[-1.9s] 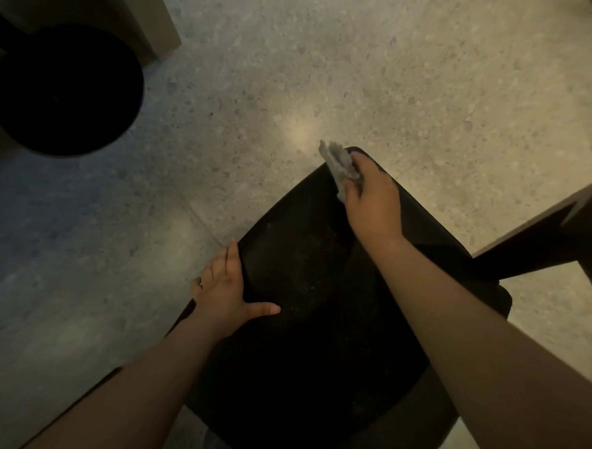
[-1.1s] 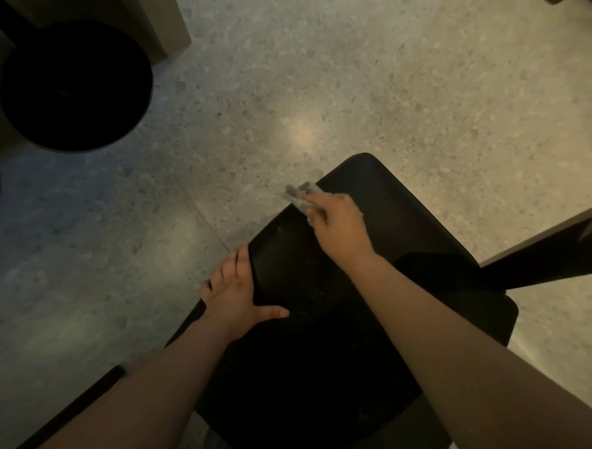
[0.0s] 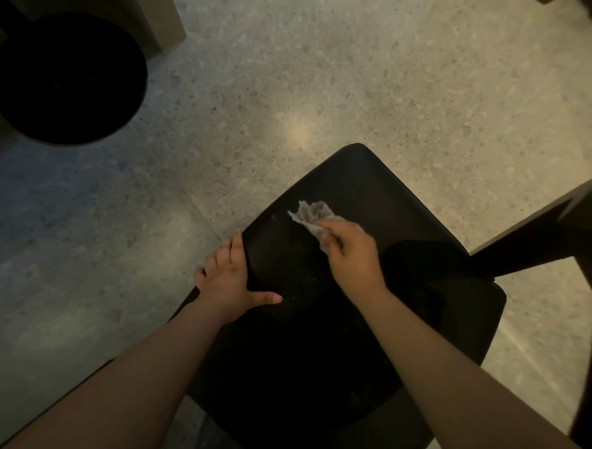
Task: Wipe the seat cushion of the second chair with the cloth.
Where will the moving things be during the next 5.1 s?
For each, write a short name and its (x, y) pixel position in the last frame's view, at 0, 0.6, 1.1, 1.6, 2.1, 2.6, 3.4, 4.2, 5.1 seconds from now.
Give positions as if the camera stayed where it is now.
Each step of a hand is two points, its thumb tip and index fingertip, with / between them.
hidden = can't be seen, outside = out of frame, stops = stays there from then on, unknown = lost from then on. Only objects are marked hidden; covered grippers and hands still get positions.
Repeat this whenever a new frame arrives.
crumpled gray cloth: (313, 218) (346, 239) (361, 242) (371, 236) (419, 249) (421, 264) (390, 303) (475, 307) (427, 343)
left hand: (281, 296)/(236, 226) (295, 327)/(259, 242) (296, 328)/(258, 243) (315, 347)/(274, 265) (317, 347)/(274, 267) (317, 348)/(275, 268) (316, 347)/(277, 267) (336, 373)/(306, 295) (337, 373)/(307, 296)
right hand: (323, 234)/(311, 221) (357, 256)/(348, 240) (367, 263)/(358, 245) (378, 253)/(370, 237) (430, 264)/(424, 247) (435, 281)/(431, 262) (403, 317)/(393, 299) (489, 325)/(488, 305) (431, 363)/(423, 341)

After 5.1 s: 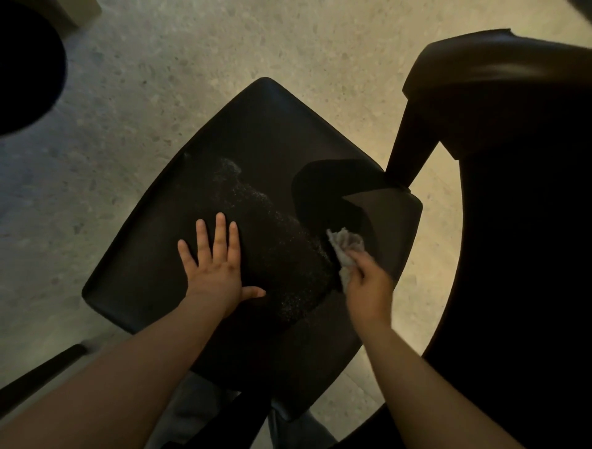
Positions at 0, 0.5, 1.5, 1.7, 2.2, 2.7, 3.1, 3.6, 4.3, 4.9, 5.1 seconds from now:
crumpled gray cloth: (345, 248) (388, 269) (388, 254) (391, 276) (397, 205) (370, 213) (352, 222) (333, 217) (330, 188) (312, 180) (269, 222)
left hand: (268, 290)/(228, 222) (268, 289)/(228, 223) (268, 290)/(228, 222) (268, 290)/(228, 222) (268, 290)/(228, 222) (266, 290)/(228, 222) (267, 291)/(227, 222) (267, 291)/(229, 222) (255, 296)/(211, 223) (245, 290)/(187, 224) (245, 291)/(186, 225)
right hand: (349, 264)/(342, 248) (388, 275)/(395, 265) (386, 271)/(393, 256) (379, 287)/(384, 276) (392, 223)/(399, 210) (375, 234)/(374, 215) (359, 243)/(355, 225) (345, 237)/(339, 218) (336, 210)/(330, 191) (321, 196)/(321, 168) (285, 241)/(274, 218)

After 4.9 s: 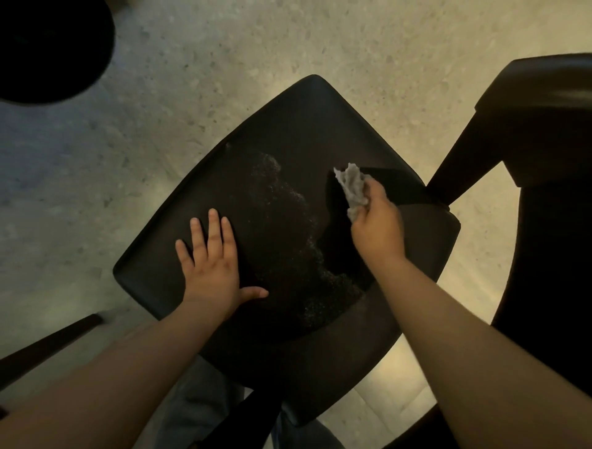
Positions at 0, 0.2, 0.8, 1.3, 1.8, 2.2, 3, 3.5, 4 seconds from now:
crumpled gray cloth: (352, 187) (304, 225) (295, 218) (286, 196) (290, 186) (311, 158) (259, 170) (230, 180) (233, 165)
left hand: (270, 290)/(221, 216) (270, 291)/(221, 217) (270, 290)/(219, 217) (268, 293)/(222, 216) (265, 292)/(221, 214) (247, 264)/(200, 196) (238, 264)/(193, 196) stops
right hand: (360, 205)/(363, 175) (318, 246)/(309, 221) (310, 235)/(299, 211) (296, 216)/(289, 193) (301, 208)/(294, 186) (318, 178)/(316, 156) (278, 185)/(266, 165) (252, 190)/(236, 171) (252, 177)/(241, 159)

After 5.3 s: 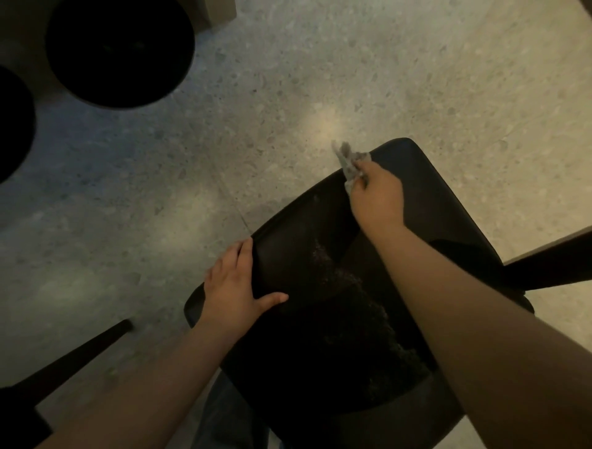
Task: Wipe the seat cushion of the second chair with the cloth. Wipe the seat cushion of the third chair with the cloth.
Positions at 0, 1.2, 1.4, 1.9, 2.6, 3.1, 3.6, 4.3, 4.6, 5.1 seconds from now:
crumpled gray cloth: (352, 164) (324, 185) (314, 201) (325, 176) (341, 173) (409, 159) hidden hidden hidden hidden
left hand: (286, 293)/(247, 233) (287, 291)/(245, 233) (287, 291)/(246, 232) (287, 290)/(246, 232) (283, 281)/(248, 233) (251, 195)/(231, 154) unknown
right hand: (360, 175)/(356, 157) (328, 201)/(327, 183) (325, 207)/(320, 191) (333, 184)/(328, 168) (352, 163)/(348, 159) (430, 150)/(421, 138) unknown

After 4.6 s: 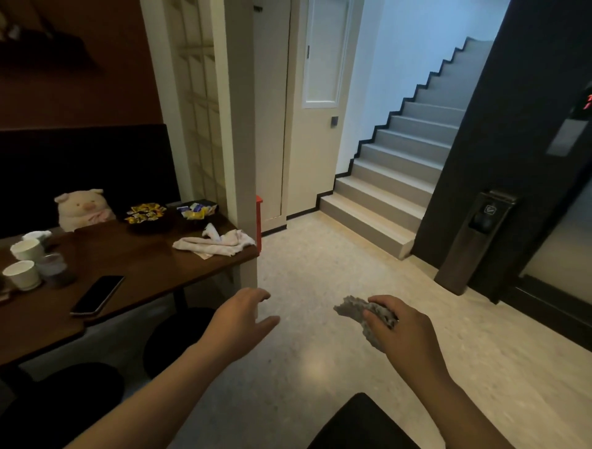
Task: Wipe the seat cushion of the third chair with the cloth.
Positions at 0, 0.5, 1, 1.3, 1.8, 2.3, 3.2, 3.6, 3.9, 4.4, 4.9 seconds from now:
crumpled gray cloth: (364, 314) (289, 271) (320, 258) (337, 260) (350, 284) (373, 352) (400, 436) outside outside outside outside
left hand: (281, 315)/(273, 288) (251, 272)/(253, 260) (286, 257)/(289, 249) (313, 253)/(318, 247) (339, 261)/(351, 262) (377, 312)/(393, 319) (429, 419)/(444, 447) outside outside outside outside
right hand: (365, 310)/(367, 297) (290, 269)/(291, 266) (321, 257)/(322, 253) (338, 259)/(338, 259) (352, 283)/(352, 284) (375, 348)/(379, 359) (397, 439)/(399, 437) outside outside outside outside

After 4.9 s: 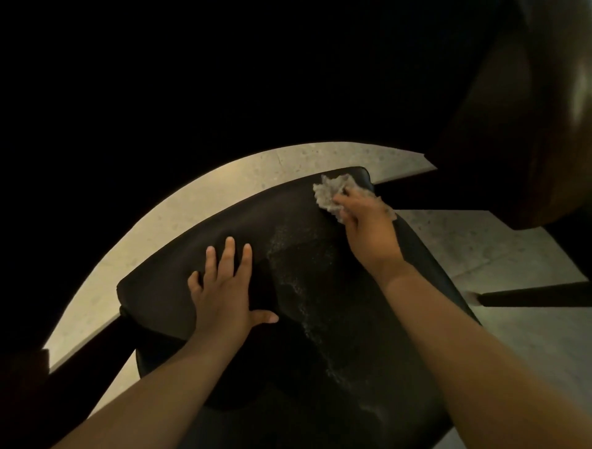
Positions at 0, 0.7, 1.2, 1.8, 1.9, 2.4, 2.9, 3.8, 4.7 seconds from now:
crumpled gray cloth: (338, 193) (320, 212) (304, 206) (290, 198) (293, 215) (292, 200) (343, 190) (395, 217) (373, 256)
left hand: (277, 310)/(246, 240) (277, 311)/(246, 240) (278, 311)/(246, 242) (278, 311)/(246, 241) (278, 311)/(246, 241) (277, 311)/(246, 241) (278, 311)/(246, 241) (276, 311)/(246, 240) (280, 316)/(247, 255)
right hand: (347, 210)/(335, 192) (337, 220)/(323, 207) (318, 218)/(301, 211) (298, 210)/(284, 196) (308, 219)/(292, 209) (298, 219)/(286, 204) (340, 213)/(341, 194) (401, 230)/(397, 215) (386, 275)/(380, 254)

